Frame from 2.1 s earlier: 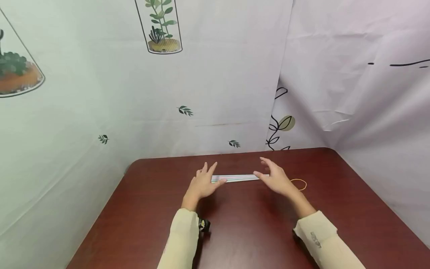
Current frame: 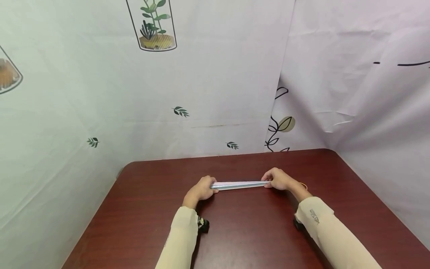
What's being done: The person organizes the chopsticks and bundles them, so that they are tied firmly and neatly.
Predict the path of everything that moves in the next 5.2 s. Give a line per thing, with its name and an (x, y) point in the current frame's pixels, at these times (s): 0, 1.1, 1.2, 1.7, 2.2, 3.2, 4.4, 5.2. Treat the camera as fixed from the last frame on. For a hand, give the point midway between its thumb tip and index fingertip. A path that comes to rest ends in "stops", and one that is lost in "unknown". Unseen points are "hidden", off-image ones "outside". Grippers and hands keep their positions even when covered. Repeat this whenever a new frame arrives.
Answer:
bunch of pastel chopsticks: (240, 185) (242, 175) (243, 174) (244, 171) (244, 170) (244, 170) (244, 167) (241, 160)
left hand: (214, 190) (215, 184) (216, 181) (218, 177) (219, 174) (219, 172) (219, 171) (226, 162)
right hand: (262, 186) (261, 176) (261, 175) (261, 171) (262, 168) (262, 170) (262, 170) (260, 164)

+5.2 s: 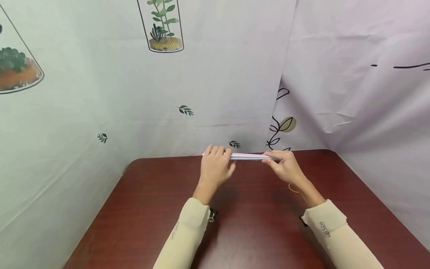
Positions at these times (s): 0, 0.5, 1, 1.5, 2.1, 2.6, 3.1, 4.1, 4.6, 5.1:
right hand: (260, 161) (259, 161) (259, 161) (258, 159) (250, 154) (256, 153) (256, 152) (254, 152) (283, 138) (300, 190)

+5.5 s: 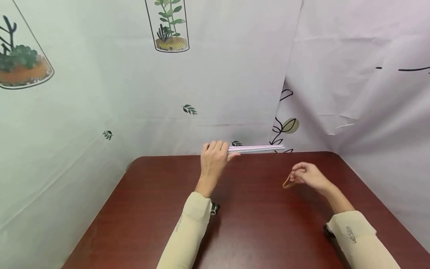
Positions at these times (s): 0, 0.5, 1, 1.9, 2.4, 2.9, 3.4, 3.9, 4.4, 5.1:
bunch of pastel chopsticks: (244, 149) (239, 140) (238, 141) (239, 144) (239, 145) (242, 149) (239, 146) (237, 144) (237, 145) (240, 150)
yellow rubber band: (289, 181) (293, 155) (289, 147) (274, 141) (259, 143) (258, 145) (262, 155) (269, 149) (276, 143) (269, 141)
left hand: (230, 152) (224, 146) (222, 146) (224, 149) (225, 151) (227, 153) (225, 153) (223, 153) (223, 153) (227, 155)
right hand: (293, 175) (292, 148) (290, 142) (268, 137) (255, 144) (254, 147) (255, 159) (268, 143) (274, 134) (258, 139)

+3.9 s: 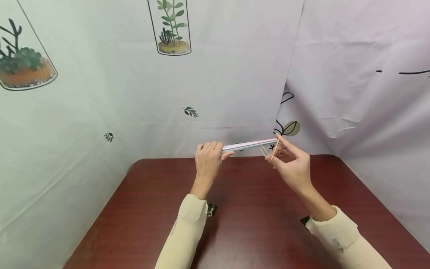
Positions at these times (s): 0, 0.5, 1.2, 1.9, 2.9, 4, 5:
bunch of pastel chopsticks: (239, 146) (238, 147) (241, 152) (238, 150) (239, 151) (245, 152) (253, 153)
yellow rubber band: (271, 151) (277, 144) (270, 143) (265, 158) (275, 148) (267, 152) (260, 152)
left hand: (224, 155) (224, 155) (228, 157) (225, 157) (226, 157) (231, 156) (237, 158)
right hand: (269, 145) (275, 137) (260, 141) (255, 161) (269, 142) (267, 153) (253, 155)

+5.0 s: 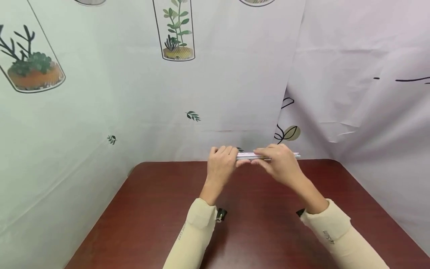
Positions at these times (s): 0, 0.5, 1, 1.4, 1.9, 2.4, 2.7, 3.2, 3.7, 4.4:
yellow rubber band: (261, 156) (258, 156) (257, 158) (260, 160) (254, 162) (255, 161) (255, 161) (256, 160) (255, 162) hidden
right hand: (255, 158) (254, 158) (255, 161) (256, 165) (260, 167) (265, 165) stops

